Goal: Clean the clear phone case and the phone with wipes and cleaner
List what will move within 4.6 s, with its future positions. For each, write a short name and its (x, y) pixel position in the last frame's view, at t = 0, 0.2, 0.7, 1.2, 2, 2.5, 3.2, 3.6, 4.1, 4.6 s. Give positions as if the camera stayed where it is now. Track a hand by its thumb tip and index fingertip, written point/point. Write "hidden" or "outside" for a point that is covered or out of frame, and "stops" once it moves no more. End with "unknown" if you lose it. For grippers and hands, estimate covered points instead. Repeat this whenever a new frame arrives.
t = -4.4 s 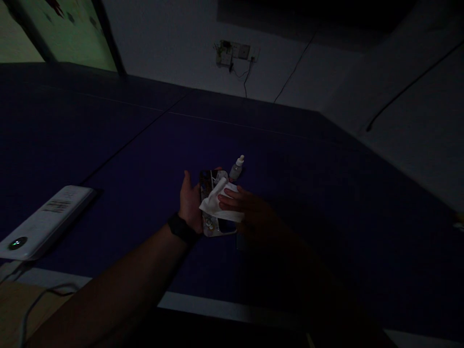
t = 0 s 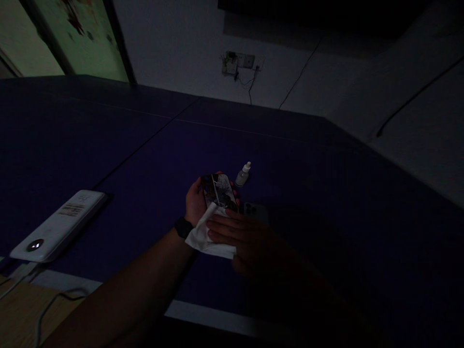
clear patterned phone case: (220, 200) (220, 201) (225, 209) (228, 222) (233, 230) (235, 222) (231, 223) (229, 220) (227, 218) (224, 223)
white cleaning wipe: (212, 234) (223, 231) (226, 217) (283, 178) (225, 199) (241, 186) (232, 195) (229, 205) (229, 219) (237, 202)
left hand: (204, 177)/(224, 172) (203, 178)/(223, 172) (213, 179)/(234, 176) (227, 187)/(248, 190) (229, 185)/(250, 185) (224, 187)/(246, 182) (222, 187)/(240, 183) (217, 185)/(240, 185) (224, 186)/(244, 188) unknown
right hand: (234, 252)/(209, 238) (237, 254)/(215, 242) (244, 233)/(224, 221) (296, 182)/(284, 203) (235, 220)/(217, 199) (241, 209)/(229, 189) (223, 241)/(222, 199) (227, 265)/(220, 206) (236, 265)/(220, 220) (239, 235)/(226, 208)

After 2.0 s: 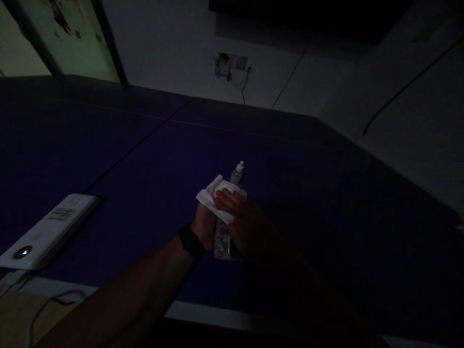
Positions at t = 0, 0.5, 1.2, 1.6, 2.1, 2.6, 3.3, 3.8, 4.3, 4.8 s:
clear patterned phone case: (228, 228) (229, 221) (226, 222) (224, 219) (222, 217) (219, 222) (217, 230) (220, 233) (222, 215) (224, 213)
white cleaning wipe: (219, 198) (234, 185) (226, 193) (223, 204) (223, 218) (231, 201) (221, 213) (226, 204) (211, 230) (207, 241)
left hand: (222, 184)/(244, 184) (218, 186)/(240, 181) (216, 186)/(234, 182) (211, 184)/(233, 184) (218, 185)/(238, 186) unknown
right hand: (229, 219)/(211, 199) (235, 207)/(223, 188) (218, 240)/(216, 199) (221, 262)/(214, 205) (231, 262)/(215, 219) (233, 233)/(220, 207) (216, 253)/(207, 213) (219, 246)/(209, 214) (216, 276)/(199, 238) (214, 275)/(199, 249)

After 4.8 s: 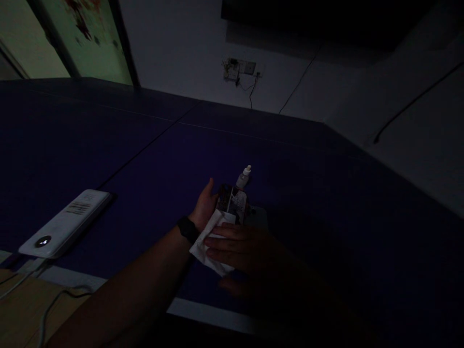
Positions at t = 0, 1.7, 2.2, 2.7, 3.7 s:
white cleaning wipe: (213, 242) (221, 238) (224, 233) (233, 220) (241, 205)
right hand: (219, 276)/(205, 249) (235, 256)/(213, 251) (239, 254)/(214, 249) (257, 234)/(236, 225) (257, 227)/(237, 212)

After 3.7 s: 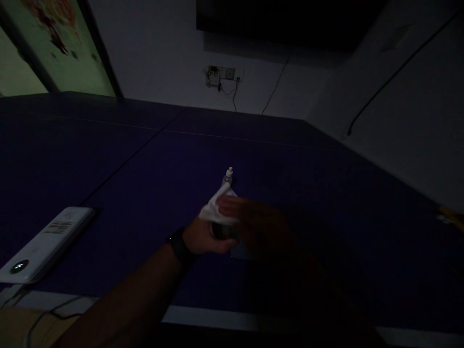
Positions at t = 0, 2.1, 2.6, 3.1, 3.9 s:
white cleaning wipe: (218, 206) (219, 200) (222, 216) (219, 204) (229, 190)
right hand: (235, 225)/(215, 213) (239, 219)/(217, 207) (239, 228)/(215, 221) (236, 217)/(215, 208) (240, 197)/(225, 186)

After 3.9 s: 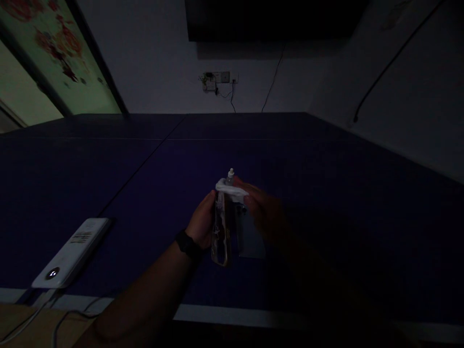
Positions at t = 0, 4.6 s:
white cleaning wipe: (231, 190) (210, 214)
left hand: (220, 189)/(228, 193) (215, 184)/(218, 196)
right hand: (242, 197)/(228, 187) (228, 233)/(205, 227)

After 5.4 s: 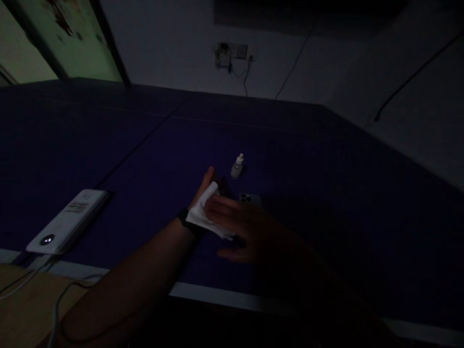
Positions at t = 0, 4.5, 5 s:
white cleaning wipe: (208, 212) (238, 191) (232, 201)
right hand: (219, 242)/(200, 214) (242, 211)/(224, 197) (236, 218)/(217, 204)

